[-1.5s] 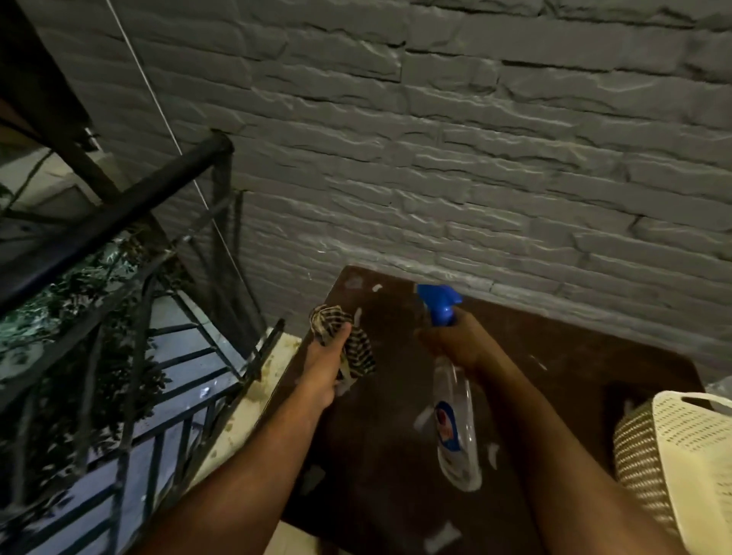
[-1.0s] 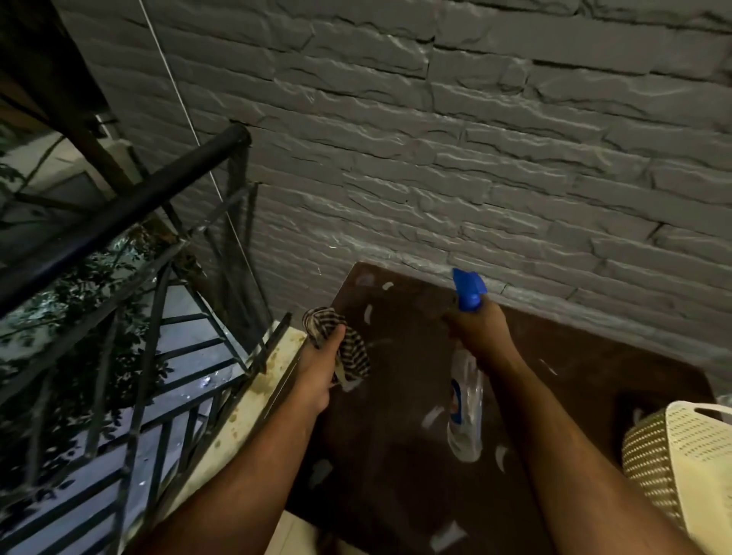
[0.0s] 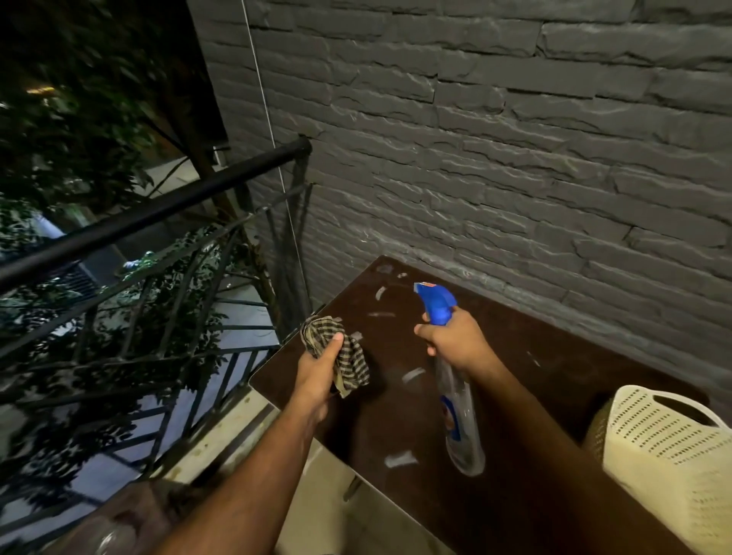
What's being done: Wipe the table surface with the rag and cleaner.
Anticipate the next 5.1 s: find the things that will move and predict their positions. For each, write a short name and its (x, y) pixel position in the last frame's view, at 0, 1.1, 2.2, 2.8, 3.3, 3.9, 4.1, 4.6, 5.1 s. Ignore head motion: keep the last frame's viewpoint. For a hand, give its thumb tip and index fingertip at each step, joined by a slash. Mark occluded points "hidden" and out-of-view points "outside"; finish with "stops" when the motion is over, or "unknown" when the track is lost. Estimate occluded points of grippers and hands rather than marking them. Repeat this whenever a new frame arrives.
checkered rag: (337, 354) (196, 472) (237, 489) (276, 423) (321, 374) (385, 327) (393, 315) (348, 278) (371, 270)
clear spray bottle with blue nozzle: (452, 381) (341, 517) outside (430, 460) (492, 379) (525, 389) (516, 379) (437, 333) (408, 288)
left hand: (341, 336)/(342, 339) (196, 454)/(204, 450) (245, 470)/(250, 466) (278, 405)/(285, 399) (329, 355)/(333, 356) (394, 310)/(392, 312) (402, 299)/(400, 301) (342, 266)/(350, 270) (374, 259)/(372, 268)
right hand: (415, 329)/(426, 321) (306, 434)/(327, 429) (375, 488)/(396, 496) (399, 383)/(416, 379) (479, 310)/(495, 317) (502, 319)/(520, 321) (496, 306)/(512, 311) (426, 275)/(435, 281) (406, 250)/(413, 258)

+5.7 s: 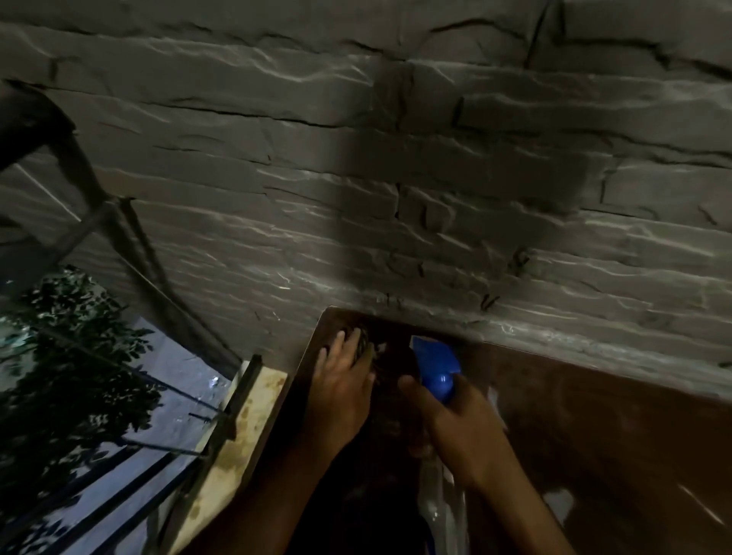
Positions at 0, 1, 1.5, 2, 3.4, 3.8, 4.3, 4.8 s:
checkered rag: (357, 346) (354, 322) (372, 333) (385, 374) (337, 350) (342, 364) (347, 371) (346, 405)
clear spray bottle with blue nozzle: (441, 471) (447, 463) (441, 476) (443, 488) outside outside outside outside
left hand: (366, 367)/(364, 334) (341, 331)/(340, 312) (360, 338)/(363, 324) (368, 370)/(371, 355) (327, 358)/(329, 345) (327, 370)/(332, 354) (336, 377)/(337, 357) (335, 419)/(334, 398)
right hand: (398, 379)/(412, 391) (400, 355)/(413, 368) (397, 360)/(408, 373) (402, 374)/(412, 391) (378, 440)/(391, 445) (351, 493)/(367, 490) outside/(360, 554) (383, 493)/(402, 496)

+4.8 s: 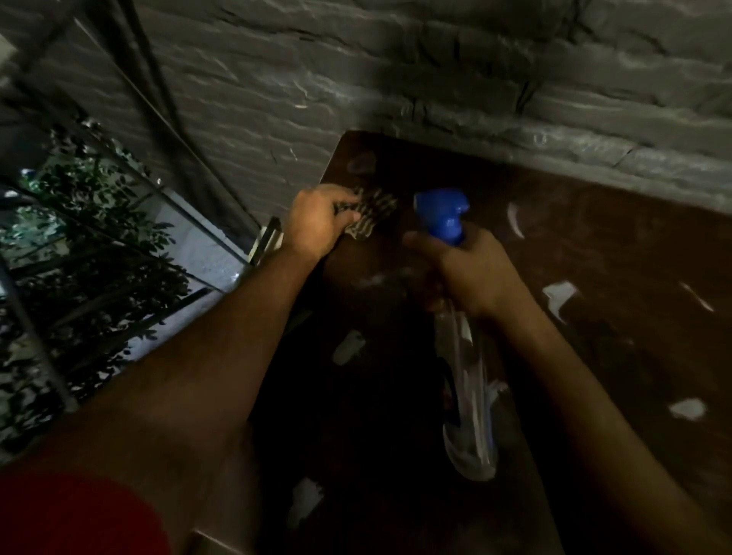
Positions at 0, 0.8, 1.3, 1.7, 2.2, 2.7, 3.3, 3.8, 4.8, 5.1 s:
checkered rag: (366, 212) (376, 269) (361, 298) (370, 332) (327, 325) (302, 310) (335, 299) (333, 335) (276, 484) (279, 470)
clear spray bottle with blue nozzle: (457, 334) (464, 357) (461, 359) (435, 363) (405, 374) (397, 395) (393, 433) (404, 463) (384, 552) outside
left hand: (355, 223)/(355, 206) (368, 280)/(374, 265) (343, 298)/(354, 285) (350, 328)/(364, 318) (303, 304)/(316, 294) (287, 305)/(296, 291) (315, 302)/(323, 287) (317, 358)/(327, 343) (249, 479)/(263, 454) (259, 475)/(273, 455)
right hand: (404, 233)/(421, 245) (402, 253)/(417, 255) (412, 247)/(425, 253) (388, 248)/(401, 255) (357, 256)/(370, 265) (338, 283)/(352, 287) (328, 319)/(338, 321) (329, 354)/(340, 347) (288, 447)/(300, 429) (238, 484)/(250, 470)

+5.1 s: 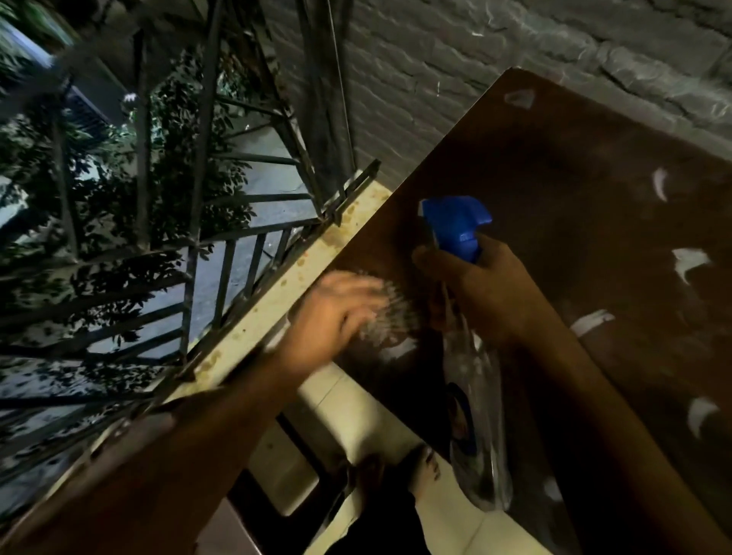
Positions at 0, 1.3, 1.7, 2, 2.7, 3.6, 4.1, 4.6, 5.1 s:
checkered rag: (387, 314) (418, 311) (457, 273) (429, 327) (544, 176) (590, 102) (611, 159) (668, 163) (613, 114)
clear spray bottle with blue nozzle: (468, 354) (560, 402) (602, 388) (673, 396) (661, 241) (727, 211) outside outside outside
left hand: (370, 311)/(384, 300) (407, 329)/(421, 319) (451, 287)/(459, 275) (414, 324)/(429, 314) (519, 186)/(536, 175) (576, 99)/(577, 85) (598, 145)/(607, 134) (654, 156)/(655, 143) (600, 115)/(601, 102)
right hand: (419, 251)/(424, 251) (512, 283)/(516, 287) (551, 265)/(558, 271) (628, 272)/(621, 277) (642, 134)/(639, 149) (712, 126)/(708, 147) (726, 131)/(716, 155) outside outside

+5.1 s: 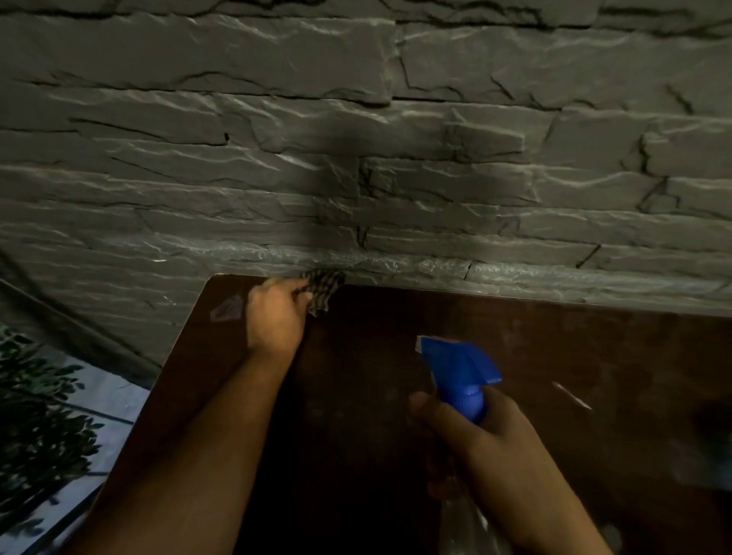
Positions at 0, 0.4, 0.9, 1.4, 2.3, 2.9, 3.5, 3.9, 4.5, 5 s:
checkered rag: (320, 289) (435, 313) (388, 374) (388, 404) (381, 482) (368, 420) (407, 546) (332, 489) outside outside
clear spray bottle with blue nozzle: (469, 515) (456, 523) (448, 506) (485, 507) outside outside outside outside outside hidden
left hand: (308, 296)/(305, 282) (406, 316)/(408, 299) (372, 368)/(381, 349) (350, 391)/(361, 373) (350, 480)/(365, 456) (349, 421)/(352, 394) (383, 550)/(391, 516) (309, 506)/(311, 476) outside outside
right hand: (405, 404)/(419, 407) (394, 408)/(407, 403) (390, 367)/(402, 381) (417, 378)/(433, 379) (404, 548)/outside outside outside outside outside outside

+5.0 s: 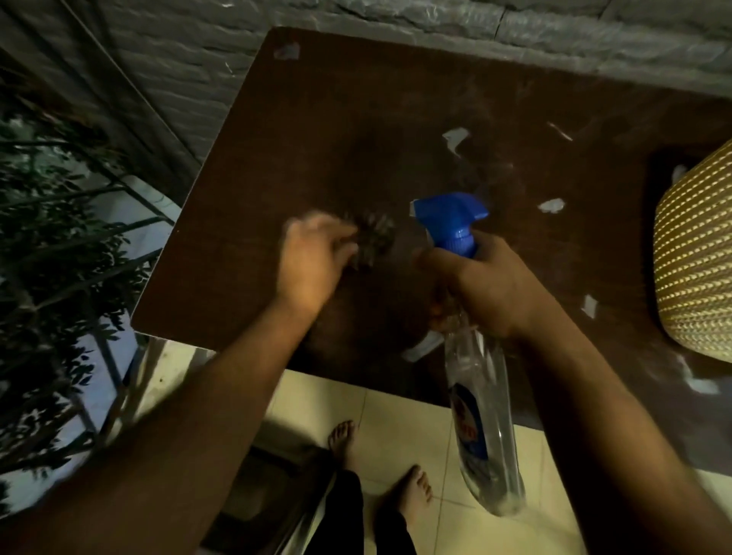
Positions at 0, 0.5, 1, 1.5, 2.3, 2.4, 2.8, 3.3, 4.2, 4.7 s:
checkered rag: (368, 238) (337, 254) (371, 254) (448, 298) (414, 295) (400, 232) (418, 274) (438, 217) (460, 208) (457, 144)
clear spray bottle with blue nozzle: (474, 352) (501, 387) (539, 390) (576, 411) (589, 415) (586, 407) (570, 339) (610, 294) (602, 204) (577, 135)
left hand: (355, 270)/(356, 255) (328, 268)/(326, 252) (369, 283)/(370, 268) (434, 301)/(435, 285) (389, 294)/(399, 282) (387, 234)/(390, 220) (398, 253)/(406, 243) (421, 215)/(429, 205) (441, 182)/(446, 179) (440, 134)/(448, 134)
right hand: (417, 255)/(421, 258) (435, 285)/(442, 289) (480, 286)/(480, 286) (517, 295)/(519, 296) (535, 300)/(538, 295) (531, 289)/(533, 287) (522, 220)/(535, 220) (562, 195)/(558, 202) (557, 120)/(556, 133) (548, 64)/(548, 85)

